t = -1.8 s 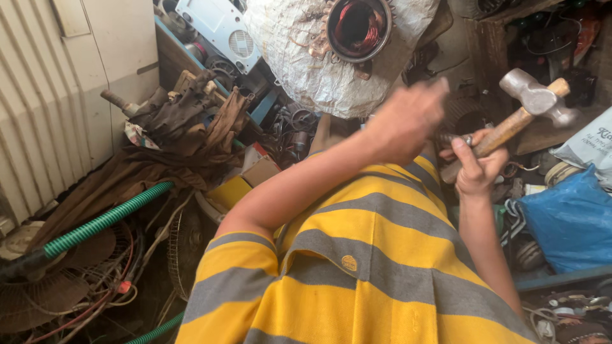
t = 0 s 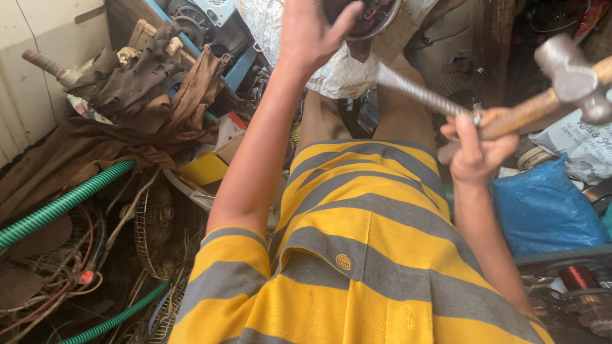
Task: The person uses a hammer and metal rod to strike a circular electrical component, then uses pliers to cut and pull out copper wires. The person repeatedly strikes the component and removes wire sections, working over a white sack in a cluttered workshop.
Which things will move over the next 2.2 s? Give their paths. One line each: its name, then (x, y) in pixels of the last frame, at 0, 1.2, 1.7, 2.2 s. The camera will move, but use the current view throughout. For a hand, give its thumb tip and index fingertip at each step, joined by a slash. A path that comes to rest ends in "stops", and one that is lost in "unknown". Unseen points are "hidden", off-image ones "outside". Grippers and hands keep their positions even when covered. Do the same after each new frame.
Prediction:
ball-peen hammer with wooden handle: (537, 107) (586, 172) (441, 171) (478, 153)
ribbed metal rod: (426, 96) (419, 47) (427, 45) (416, 35)
round finned motor stator: (363, 13) outside stops
left hand: (348, 9)/outside (415, 36)/(430, 25) (412, 33)/(427, 28) (410, 30)/(417, 28)
right hand: (466, 117)/(482, 117) (493, 199)/(495, 153) (425, 181)/(424, 175) (447, 164)/(429, 147)

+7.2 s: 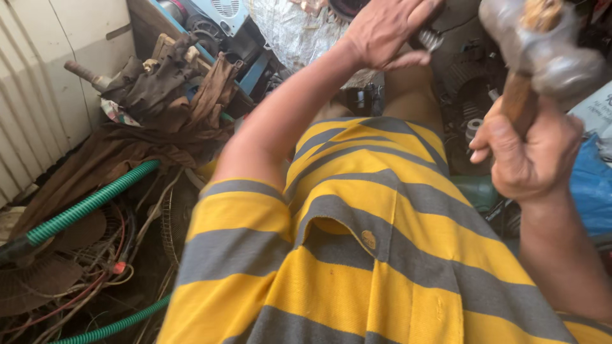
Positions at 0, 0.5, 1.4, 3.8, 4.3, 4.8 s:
ball-peen hammer with wooden handle: (531, 65) (495, 95) (480, 82) hidden hidden hidden
ribbed metal rod: (423, 35) (420, 41) (409, 17) hidden hidden hidden
round finned motor stator: (348, 8) (348, 8) (348, 8) outside outside outside
left hand: (423, 50)/outside (416, 46)/(406, 27) (397, 20)/(390, 19) outside outside outside
right hand: (496, 114)/(491, 122) (475, 128)/(472, 136) (464, 121)/(445, 131) outside unknown

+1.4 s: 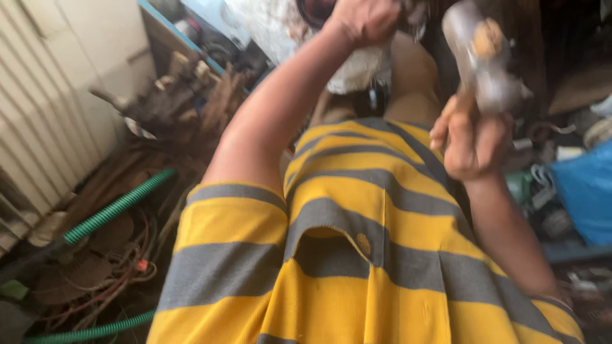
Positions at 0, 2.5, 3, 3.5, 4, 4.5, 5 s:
round finned motor stator: (318, 10) outside outside outside outside outside outside
pliers with red and white handles: hidden outside outside outside (529, 24) (386, 41) (389, 27)
left hand: (396, 18)/(390, 17) outside outside outside outside/(332, 8) (344, 1)/outside (346, 3)/outside
right hand: (460, 118)/(444, 129) outside unknown

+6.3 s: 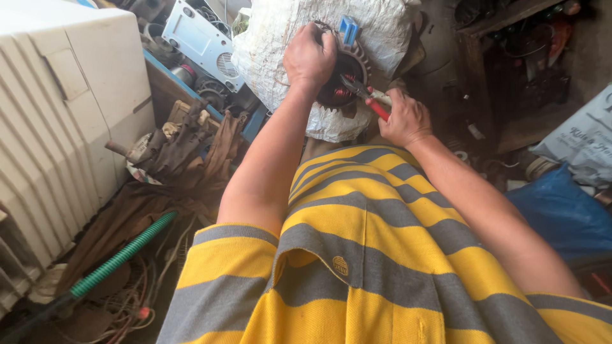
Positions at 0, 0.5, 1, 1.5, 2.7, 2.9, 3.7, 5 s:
pliers with red and white handles: (370, 97) (361, 88) (370, 94) (358, 103) (386, 121) (386, 118) (375, 107) (370, 122)
left hand: (330, 27)/(322, 33) (328, 23)/(318, 27) (333, 32)/(326, 39) (323, 34)/(318, 41) (353, 79)/(325, 92) (351, 84)/(334, 85) (347, 94)/(336, 98) (318, 77)/(312, 93)
right hand: (384, 115)/(389, 97) (367, 109)/(382, 84) (377, 113)/(386, 98) (363, 113)/(378, 101) (396, 148)/(383, 119) (403, 143)/(379, 128) (388, 126)/(372, 125) (388, 146)/(378, 133)

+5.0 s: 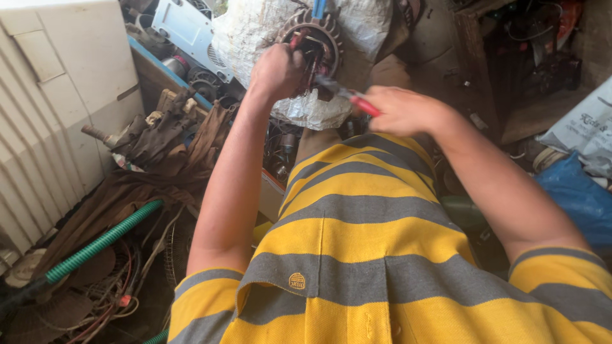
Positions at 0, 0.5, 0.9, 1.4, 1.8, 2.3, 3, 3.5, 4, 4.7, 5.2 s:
pliers with red and white handles: (352, 97) (358, 36) (366, 37) stops
bundle of copper wire: (314, 69) (314, 66) (318, 63) (312, 55) (307, 55) (330, 79) (335, 87) (338, 94) (344, 104) (344, 97) (334, 82)
left hand: (298, 52)/(294, 71) (303, 51)/(297, 65) (309, 46)/(302, 62) (313, 45)/(308, 59) (313, 47)/(307, 57) (335, 99)/(330, 94) (342, 116)/(340, 110) (342, 116)/(340, 108) (348, 122)/(342, 111) (343, 115)/(337, 99) (328, 100)/(321, 79)
right hand: (374, 124)/(363, 111) (361, 59)/(365, 28) (334, 63)/(332, 59) (313, 75)/(318, 77) (313, 52)/(315, 45) (337, 74)/(336, 69) (360, 53)/(352, 56) (370, 42)/(367, 68) (369, 57)/(372, 89) (381, 24)/(364, 44) (358, 19)/(344, 36)

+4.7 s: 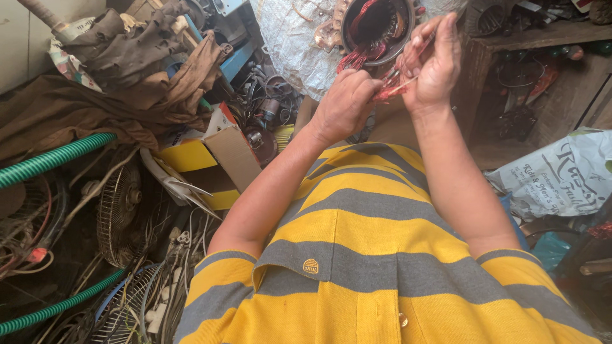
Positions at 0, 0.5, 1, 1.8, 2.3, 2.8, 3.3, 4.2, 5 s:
bundle of copper wire: (384, 84) (385, 64) (373, 34) (367, 25) (370, 18) (371, 57) (369, 46) (375, 58) (373, 76)
left hand: (373, 102)/(379, 84) (368, 81)/(373, 56) (360, 55)/(366, 48) (357, 47)/(361, 37) (375, 19)/(380, 20) (363, 73)/(363, 64) (360, 44)/(364, 31) (382, 82)/(385, 72) (381, 85)/(365, 68)
right hand: (458, 21)/(428, 35) (442, 5)/(416, 18) (400, 30)/(399, 27) outside outside (374, 54)/(370, 45) (376, 63)/(374, 58) (376, 39)/(386, 44) (375, 62)/(373, 74)

